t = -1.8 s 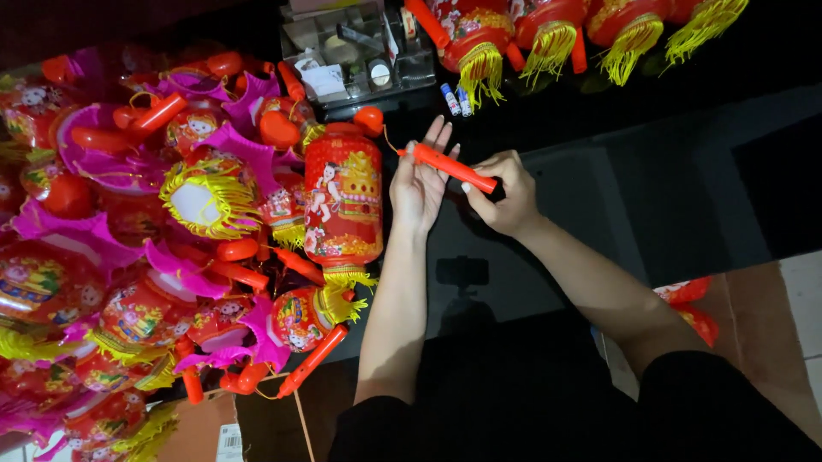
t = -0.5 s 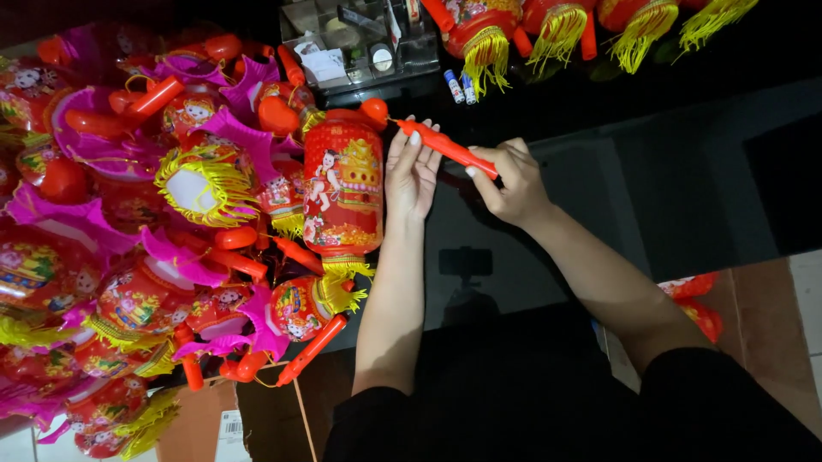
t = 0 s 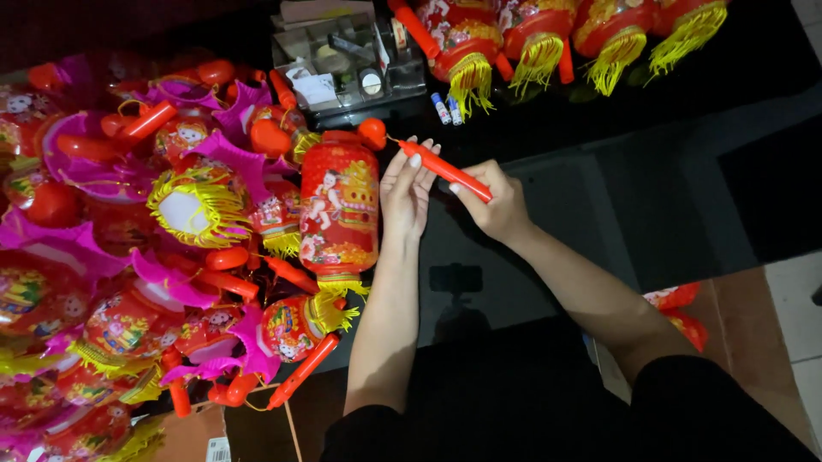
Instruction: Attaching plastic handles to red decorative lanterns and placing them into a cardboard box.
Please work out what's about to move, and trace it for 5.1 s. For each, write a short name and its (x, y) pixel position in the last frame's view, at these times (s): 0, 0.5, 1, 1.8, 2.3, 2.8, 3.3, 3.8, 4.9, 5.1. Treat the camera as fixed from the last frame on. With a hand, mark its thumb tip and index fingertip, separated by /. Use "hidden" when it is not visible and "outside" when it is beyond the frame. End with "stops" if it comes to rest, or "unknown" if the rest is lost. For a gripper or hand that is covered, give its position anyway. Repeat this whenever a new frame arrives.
red cylindrical lantern with yellow tassel and handle: (339, 205) (339, 205) (339, 204) (358, 207) (391, 214) (624, 262) (760, 347) (729, 309) (710, 305) (724, 308)
left hand: (420, 158)/(415, 137) (421, 156)/(418, 141) (425, 160)/(418, 141) (444, 164)/(435, 146) (411, 242)/(347, 206) (634, 318)/(606, 257) (730, 367)/(757, 307) (691, 341)/(700, 279) (669, 347)/(685, 285) (670, 346)/(688, 286)
right hand: (454, 187)/(463, 177) (451, 187)/(463, 179) (456, 180)/(459, 182) (476, 169)/(468, 181) (490, 199)/(482, 186) (659, 288)/(656, 262) (699, 362)/(714, 343) (688, 345)/(694, 322) (748, 322)/(756, 319) (764, 300)/(774, 290)

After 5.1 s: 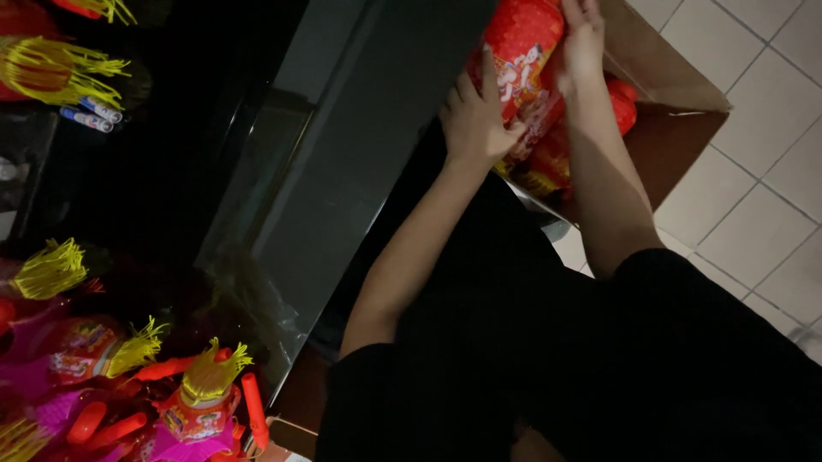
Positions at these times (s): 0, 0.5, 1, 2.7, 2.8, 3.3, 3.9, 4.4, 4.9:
red cylindrical lantern with yellow tassel and handle: (520, 51) (518, 57) (498, 70) (400, 215) stops
red cylindrical lantern with yellow tassel and handle: hidden hidden hidden hidden outside (366, 41) (136, 292) (170, 278) (177, 245)
left hand: (524, 120)/(485, 51) (518, 129)/(480, 65) (514, 155)/(485, 85) (206, 107)/(153, 93) (207, 117)/(152, 98) (269, 263)/(103, 262) (216, 351)/(108, 332) (147, 341)/(46, 296) (196, 359)/(135, 319)
right hand: outside (570, 34)/(565, 23) outside unknown

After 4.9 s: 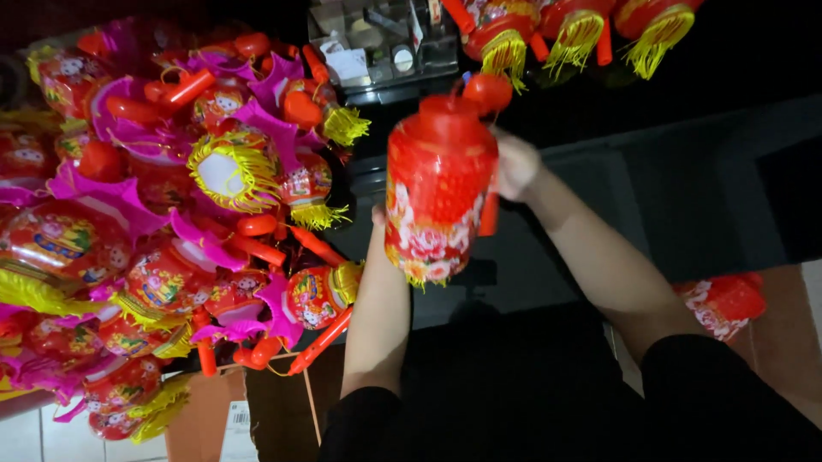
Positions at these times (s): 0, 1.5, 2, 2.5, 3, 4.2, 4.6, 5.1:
red cylindrical lantern with yellow tassel and handle: (439, 193) (462, 207) (508, 249) (526, 252) (524, 244) (471, 214) (471, 181) (470, 185)
left hand: (385, 267)/(379, 204) (451, 259)/(429, 153) (519, 300)/(517, 250) (536, 298)/(542, 263) (532, 288)/(534, 264) (477, 272)/(441, 207) (423, 174)/(465, 169) (450, 204)/(421, 149)
right hand: (506, 117)/(492, 161) (512, 233)/(489, 170) (522, 247)/(524, 199) (550, 259)/(539, 211) (542, 256)/(528, 214) (522, 240)/(497, 177) (515, 189)/(488, 157) (507, 187)/(487, 146)

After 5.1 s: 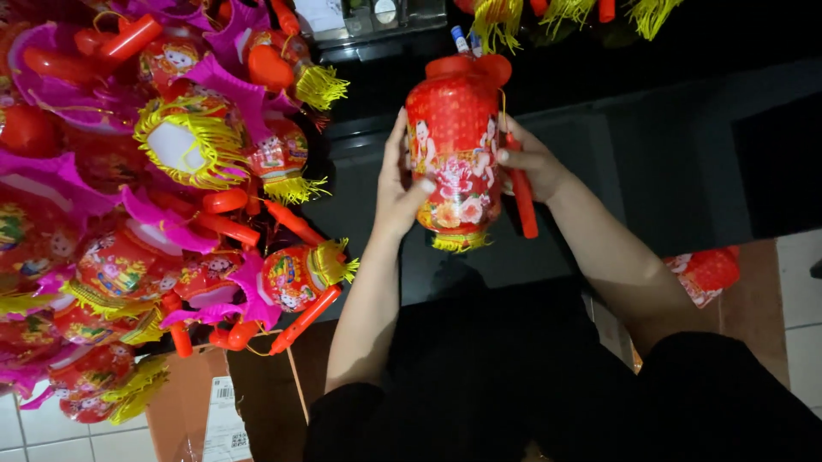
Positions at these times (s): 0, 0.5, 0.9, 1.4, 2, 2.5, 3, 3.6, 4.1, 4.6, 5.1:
red cylindrical lantern with yellow tassel and handle: (455, 151) (470, 143) (448, 154) (446, 143) (448, 146) (447, 148) (457, 139) (455, 146) (445, 147) (461, 140) (450, 143)
left hand: (433, 173)/(401, 110) (427, 176)/(417, 126) (435, 189)/(413, 127) (408, 174)/(403, 126) (409, 166)/(412, 133) (420, 177)/(410, 134) (410, 165)/(409, 124) (421, 182)/(416, 129) (419, 182)/(406, 127) (427, 181)/(425, 135) (421, 183)/(420, 145)
right hand: (494, 154)/(473, 108) (519, 148)/(491, 98) (493, 157)/(484, 99) (494, 164)/(486, 98) (494, 158)/(478, 108) (487, 154)/(471, 100) (496, 153)/(477, 96) (493, 151)/(472, 100) (491, 146)/(476, 124) (507, 150)/(479, 109) (497, 139)/(482, 118)

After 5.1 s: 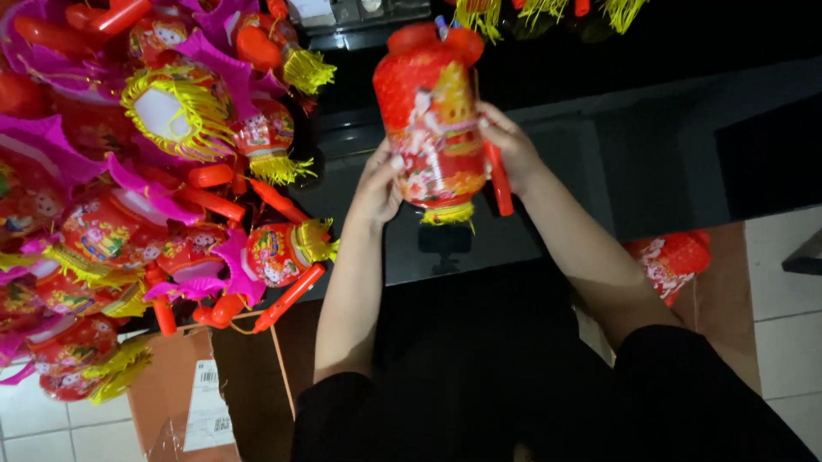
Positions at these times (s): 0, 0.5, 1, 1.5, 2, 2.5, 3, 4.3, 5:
red cylindrical lantern with yellow tassel and handle: (433, 122) (432, 117) (443, 106) (430, 116) (420, 105) (421, 122) (435, 148) (438, 211) (429, 136)
left hand: (405, 161)/(405, 125) (441, 161)/(411, 122) (407, 149)/(397, 107) (394, 162)/(411, 120) (386, 151)/(410, 119) (419, 161)/(399, 103) (447, 208)/(386, 109) (410, 229)/(397, 175) (385, 112)/(439, 140)
right hand: (477, 118)/(464, 99) (473, 134)/(477, 77) (475, 130)/(477, 72) (478, 133)/(466, 83) (470, 119)/(450, 78) (447, 118)/(438, 72) (441, 207)/(439, 125) (473, 241)/(478, 195) (466, 113)/(452, 151)

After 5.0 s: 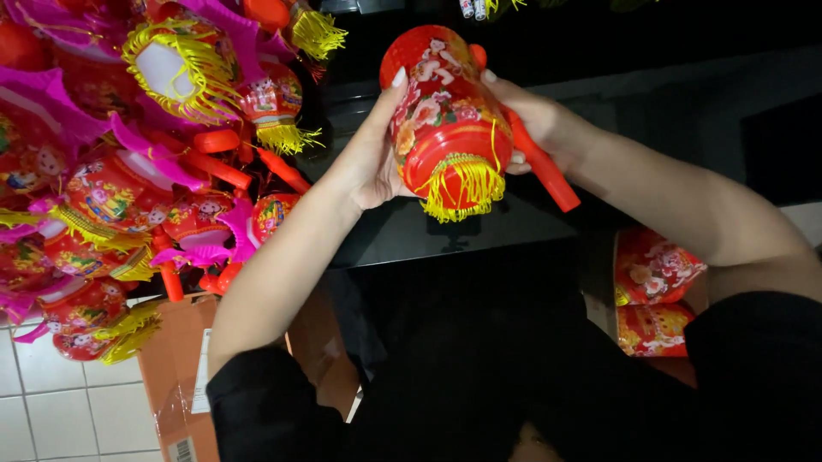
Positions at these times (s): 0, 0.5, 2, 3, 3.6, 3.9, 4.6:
red cylindrical lantern with yellow tassel and handle: (443, 113) (374, 134) (335, 115) stops
left hand: (399, 83)/(454, 116) (399, 130)/(336, 102) (443, 71)/(448, 54) (428, 63)/(434, 50) stops
right hand: (484, 88)/(467, 128) (480, 87)/(461, 77) (488, 93)/(486, 71) (500, 80)/(502, 87) (505, 73)/(504, 90) (500, 80)/(500, 73) (500, 79)/(500, 64)

